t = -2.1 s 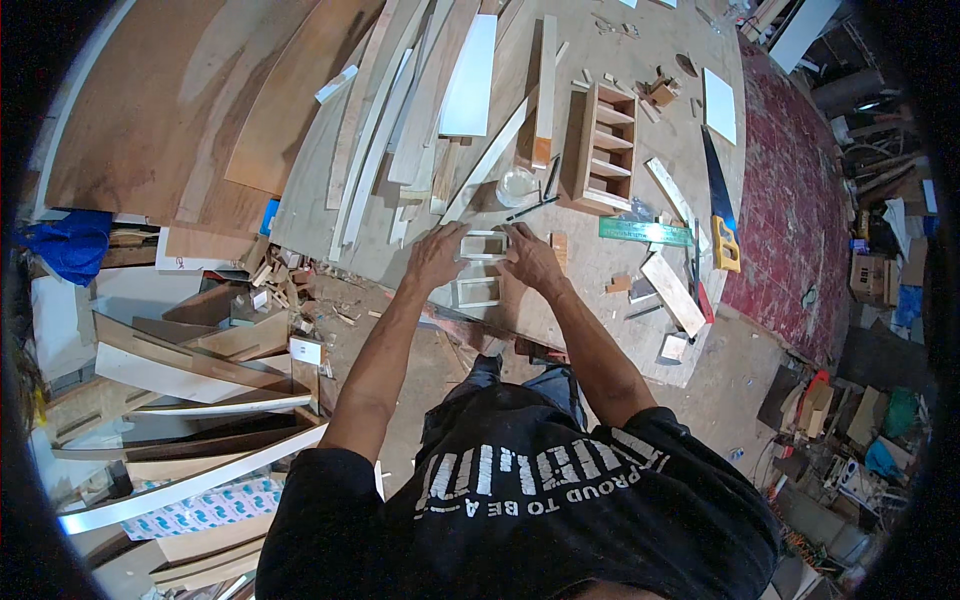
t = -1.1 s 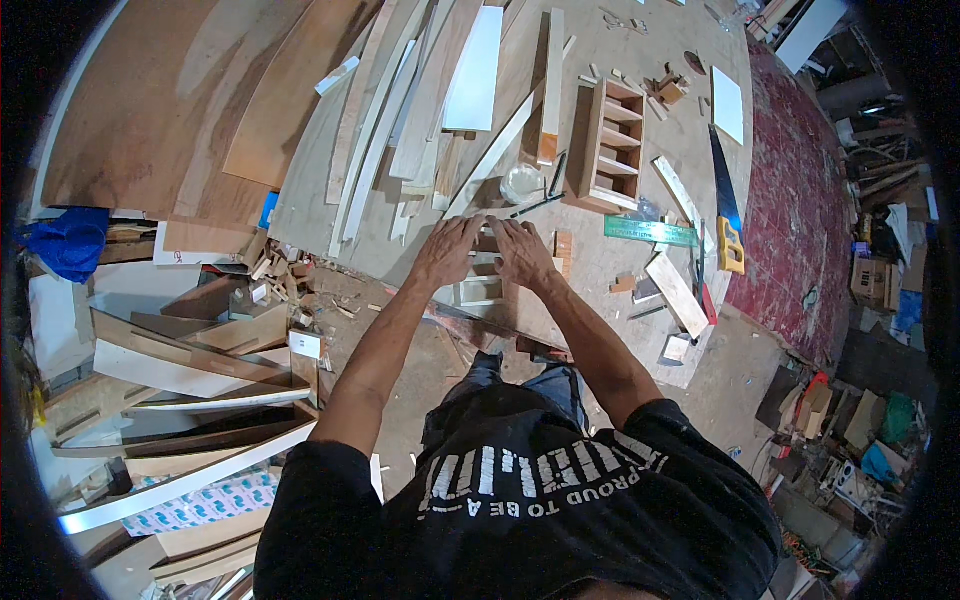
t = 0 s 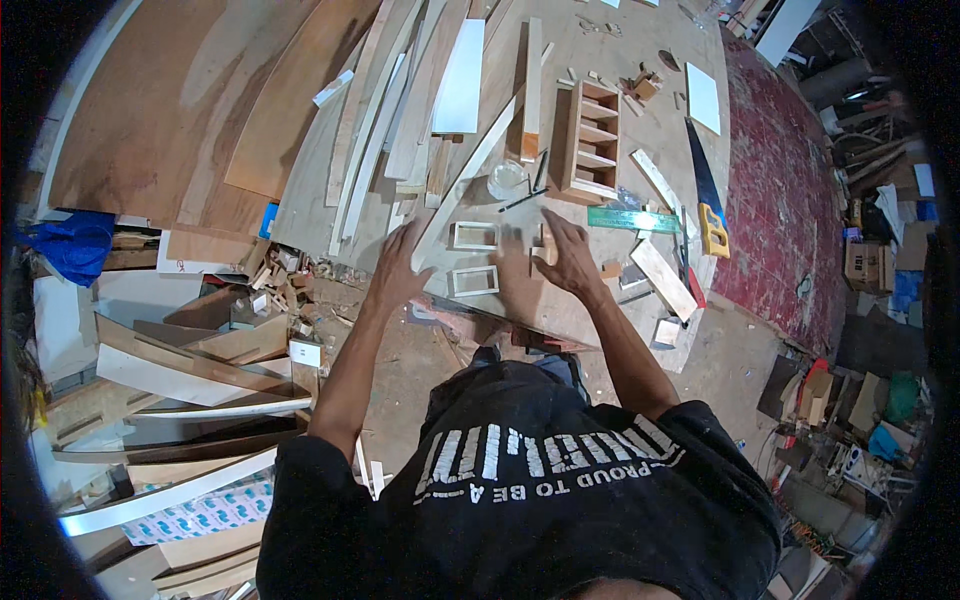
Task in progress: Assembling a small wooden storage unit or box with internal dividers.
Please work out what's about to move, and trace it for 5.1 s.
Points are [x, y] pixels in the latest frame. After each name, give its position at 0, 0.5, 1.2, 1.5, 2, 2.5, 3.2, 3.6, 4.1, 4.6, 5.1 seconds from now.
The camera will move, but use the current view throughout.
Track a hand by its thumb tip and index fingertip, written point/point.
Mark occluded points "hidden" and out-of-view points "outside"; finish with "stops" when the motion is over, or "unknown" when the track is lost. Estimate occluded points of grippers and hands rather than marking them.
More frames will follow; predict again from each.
left hand: [433, 271]/[419, 219] [428, 309]/[420, 287] [482, 413]/[476, 415] [508, 426]/[491, 431] [480, 289]/[460, 287] [505, 334]/[491, 325] [461, 292]/[441, 261] [466, 290]/[448, 261] [463, 291]/[450, 262] [463, 282]/[448, 253] [462, 283]/[447, 252]
right hand: [537, 261]/[546, 210] [583, 333]/[598, 300] [640, 316]/[642, 310] [647, 303]/[648, 300] [645, 331]/[646, 320] [640, 339]/[641, 335] [620, 332]/[623, 323] [510, 298]/[511, 268] [498, 292]/[501, 269] [496, 284]/[501, 263] [498, 283]/[500, 261]

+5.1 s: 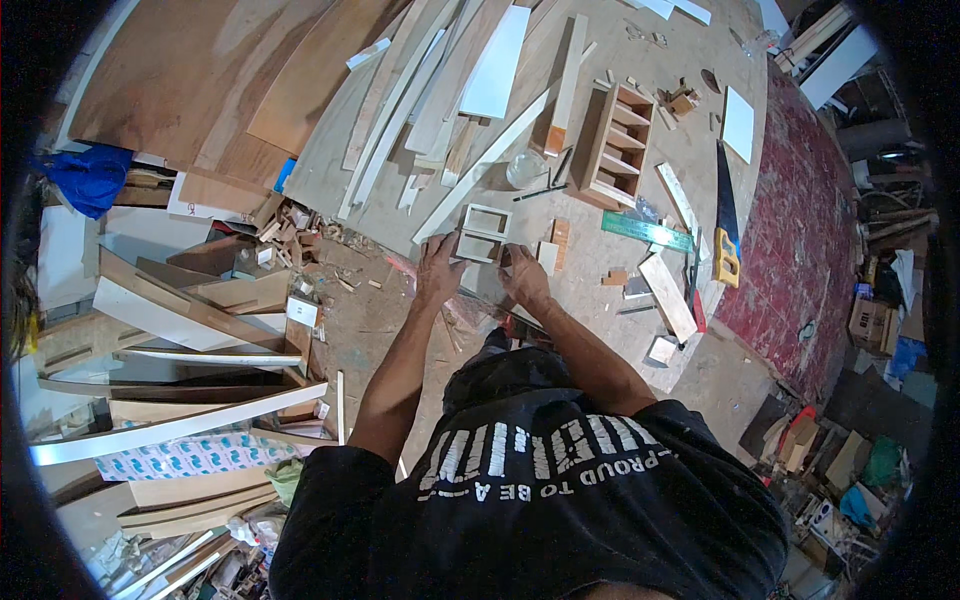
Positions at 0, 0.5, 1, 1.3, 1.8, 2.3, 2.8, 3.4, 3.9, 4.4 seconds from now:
small white glue tube: hidden hidden hidden hidden hidden [620, 358] [649, 352] [668, 342] [661, 337] [655, 334]
left hand: [466, 265]/[455, 232] [417, 311]/[415, 305] [446, 383]/[440, 388] [506, 384]/[500, 385] [495, 401]/[485, 396] [615, 358]/[607, 337] [650, 377]/[635, 335] [674, 385]/[661, 336] [662, 373]/[648, 328] [660, 376]/[648, 331]
right hand: [501, 271]/[507, 249] [539, 324]/[544, 303] [583, 347]/[584, 332] [609, 357]/[608, 341] [632, 351]/[630, 337] [632, 366]/[629, 352] [652, 354]/[650, 345] [663, 339]/[666, 330] [661, 336]/[661, 328] [654, 332]/[656, 328]

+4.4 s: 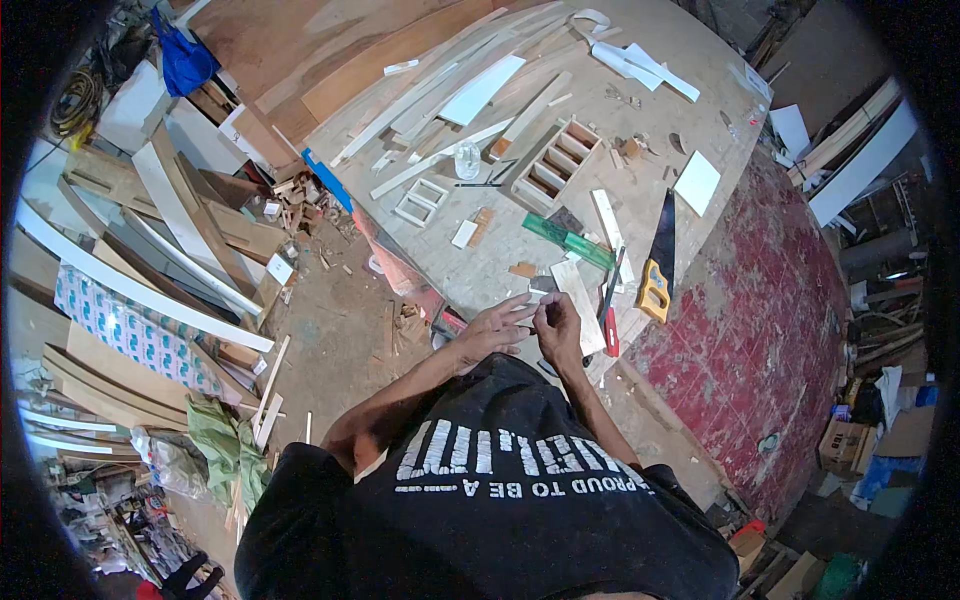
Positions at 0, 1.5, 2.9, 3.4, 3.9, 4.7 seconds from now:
left hand: [525, 332]/[528, 296] [527, 328]/[531, 296] [422, 266]/[422, 283] [406, 238]/[407, 215] [419, 236]/[421, 204] [417, 257]/[419, 247]
right hand: [539, 307]/[542, 303] [539, 307]/[543, 297] [525, 314]/[521, 327] [509, 380]/[518, 375] [496, 390]/[506, 387] [527, 376]/[529, 386]

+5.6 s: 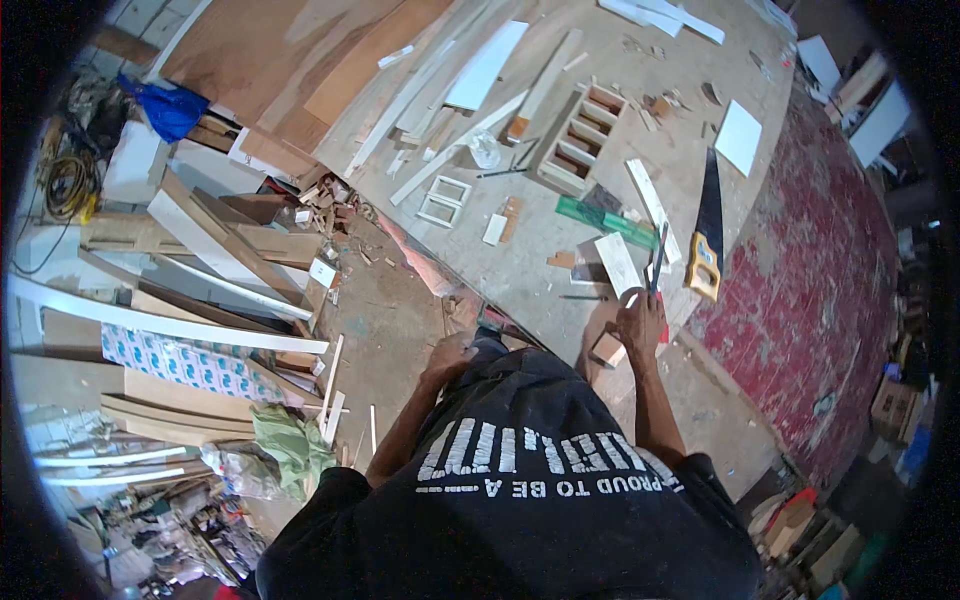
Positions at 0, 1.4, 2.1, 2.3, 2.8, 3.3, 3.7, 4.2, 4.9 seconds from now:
short pale wooden board: [624, 276] [491, 198] stops
small white glue tube: hidden [388, 274] [391, 276] [393, 278] [391, 286] [392, 281] [433, 200] [450, 199] [446, 200]
left hand: [476, 346]/[472, 332] [394, 272]/[391, 261] [398, 275]/[395, 265] [398, 276]/[395, 267] [395, 283]/[392, 273] [399, 280]/[396, 270] [437, 202]/[432, 195] [452, 198]/[450, 193] [449, 198]/[447, 193]
right hand: [622, 312]/[631, 294] [508, 220]/[500, 194] [506, 220]/[500, 194] [506, 221]/[500, 194] [506, 220]/[499, 194] [508, 220]/[501, 193] [507, 219]/[501, 194] [507, 218]/[493, 194] [507, 215]/[506, 184]

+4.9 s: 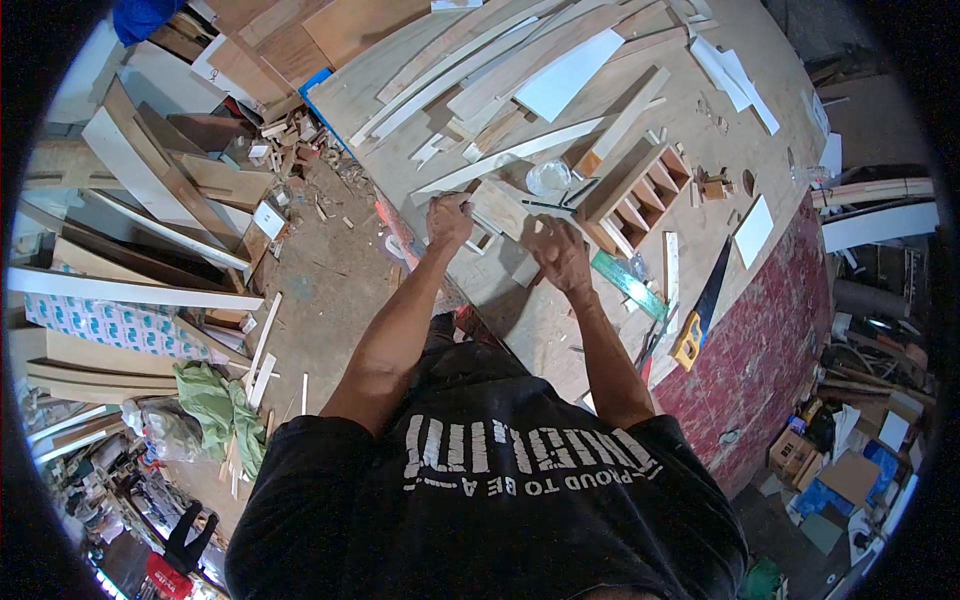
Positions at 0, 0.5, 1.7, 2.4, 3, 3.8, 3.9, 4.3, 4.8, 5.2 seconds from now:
short pale wooden board: [518, 219] [521, 224] [524, 228] [525, 228] [514, 219] [516, 254] [516, 257] [530, 267] [561, 309] [558, 302]
small white glue tube: [465, 206] [461, 206] [465, 208] [466, 208] [462, 209] [422, 227] [419, 235] hidden hidden hidden
left hand: [470, 204]/[467, 196] [467, 205]/[466, 196] [465, 209]/[469, 200] [467, 209]/[470, 200] [467, 208]/[467, 201] [433, 227]/[432, 215] [429, 234]/[428, 222] [430, 213]/[424, 193] [429, 204]/[420, 186] [471, 225]/[453, 195]
right hand: [538, 252]/[547, 219] [584, 283]/[601, 264] [496, 228]/[496, 196] [498, 229]/[496, 198] [514, 244]/[507, 210] [512, 271]/[511, 241] [509, 273]/[509, 244] [526, 290]/[527, 260] [547, 325]/[557, 297] [548, 316]/[556, 292]

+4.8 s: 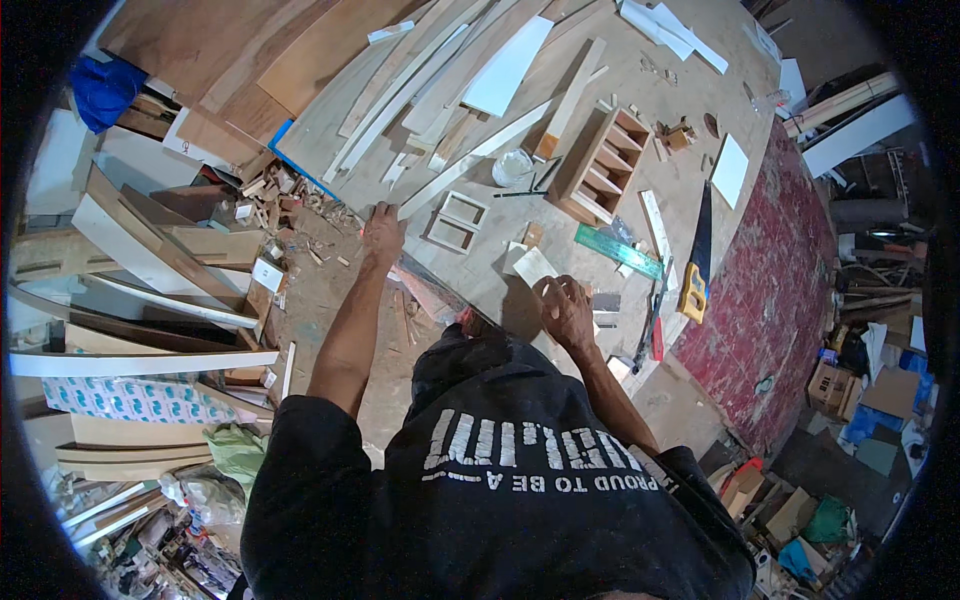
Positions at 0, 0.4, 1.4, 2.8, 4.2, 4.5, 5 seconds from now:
short pale wooden board: [555, 289] [551, 284] [579, 295] [573, 283] stops
left hand: [407, 221]/[395, 207] [450, 231]/[427, 207] [494, 218]/[459, 178] [464, 206]/[458, 199] [458, 200]/[458, 198] stops
right hand: [546, 308]/[548, 279] [545, 300]/[546, 274] [570, 311]/[575, 283] [480, 206]/[478, 188] [476, 211]/[475, 198] stops

